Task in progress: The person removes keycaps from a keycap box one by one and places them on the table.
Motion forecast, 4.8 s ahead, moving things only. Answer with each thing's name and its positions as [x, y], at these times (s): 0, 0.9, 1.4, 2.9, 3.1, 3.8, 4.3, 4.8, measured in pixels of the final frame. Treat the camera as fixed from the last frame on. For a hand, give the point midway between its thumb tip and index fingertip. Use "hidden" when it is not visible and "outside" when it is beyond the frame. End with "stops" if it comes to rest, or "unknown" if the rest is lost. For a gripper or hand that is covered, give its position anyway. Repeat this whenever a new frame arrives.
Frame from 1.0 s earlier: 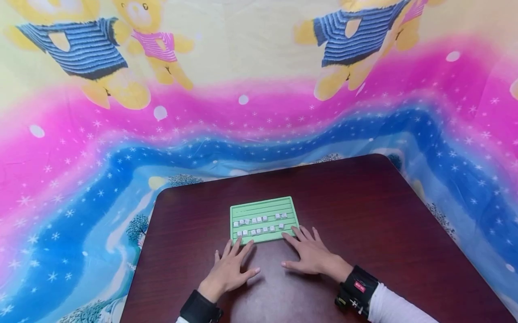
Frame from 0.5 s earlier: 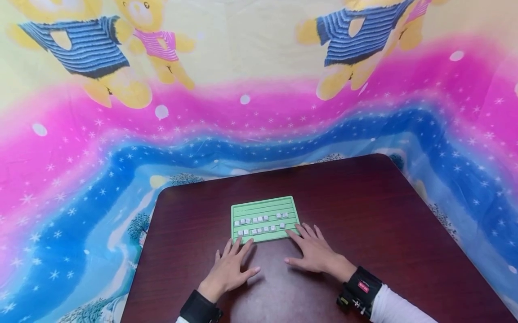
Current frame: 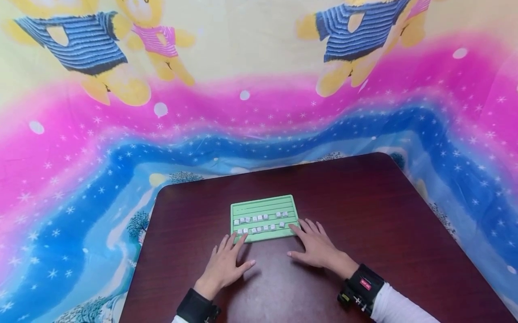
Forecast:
left hand: [253, 247] [241, 236] [235, 228] [234, 226] [235, 226] [234, 229] [234, 232] [234, 236]
right hand: [291, 239] [297, 230] [298, 226] [297, 225] [298, 224] [298, 225] [297, 229] [296, 232]

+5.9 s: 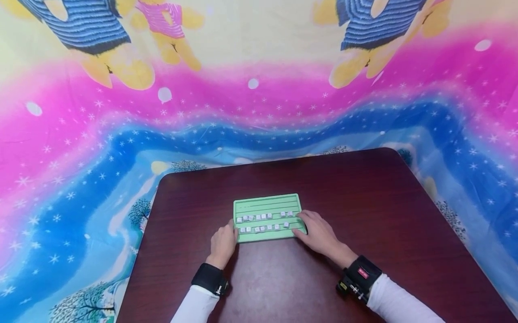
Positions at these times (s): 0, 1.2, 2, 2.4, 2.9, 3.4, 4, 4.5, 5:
white keycap: [287, 224] [287, 224] [286, 224] [284, 223] [274, 228] [261, 237] [247, 249] [243, 248] [241, 249]
right hand: [297, 223] [288, 225] [287, 225] [285, 224] [275, 230] [262, 239] [248, 251] [244, 250] [243, 251]

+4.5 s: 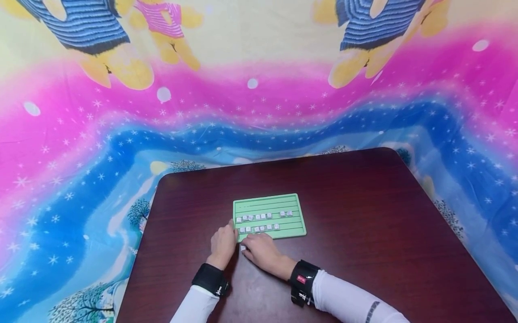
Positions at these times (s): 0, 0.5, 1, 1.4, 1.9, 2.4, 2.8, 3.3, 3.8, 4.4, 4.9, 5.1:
right hand: [244, 250] [243, 251] [241, 251] [242, 251] [243, 249] [248, 246] [253, 243] [260, 237] [262, 233] [266, 229] [274, 222] [277, 221]

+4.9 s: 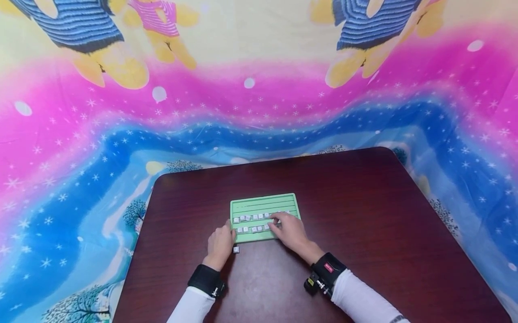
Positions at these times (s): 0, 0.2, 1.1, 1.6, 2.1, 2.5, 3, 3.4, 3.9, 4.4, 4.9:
white keycap: [273, 226] [273, 226] [273, 226] [274, 226] [274, 226] [274, 224] [272, 226] [268, 229] [262, 235] [258, 239] [254, 243]
right hand: [271, 222] [274, 220] [277, 227] [276, 228] [276, 228] [276, 227] [273, 228] [269, 231] [264, 236] [260, 241] [255, 245]

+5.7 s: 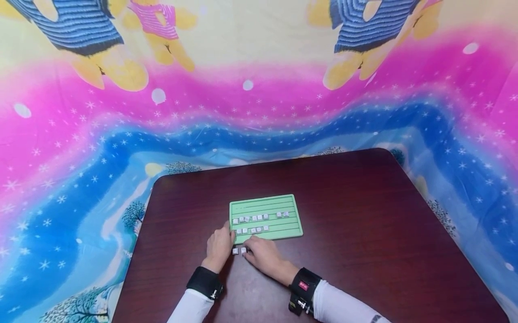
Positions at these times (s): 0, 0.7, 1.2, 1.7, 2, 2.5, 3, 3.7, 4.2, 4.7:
right hand: [244, 252] [243, 253] [243, 253] [248, 250] [251, 246] [261, 233] [268, 228] stops

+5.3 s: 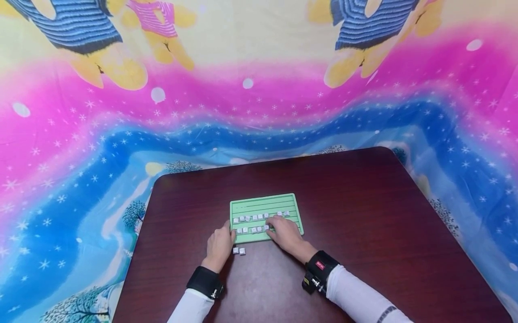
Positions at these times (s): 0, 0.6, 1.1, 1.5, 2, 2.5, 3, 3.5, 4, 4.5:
white keycap: [266, 227] [266, 227] [266, 227] [265, 227] [263, 227] [260, 230] [256, 238] [252, 245] [251, 250] [249, 251]
right hand: [269, 229] [268, 229] [267, 228] [266, 229] [265, 229] [262, 234] [257, 240] [254, 247] [252, 253] [251, 254]

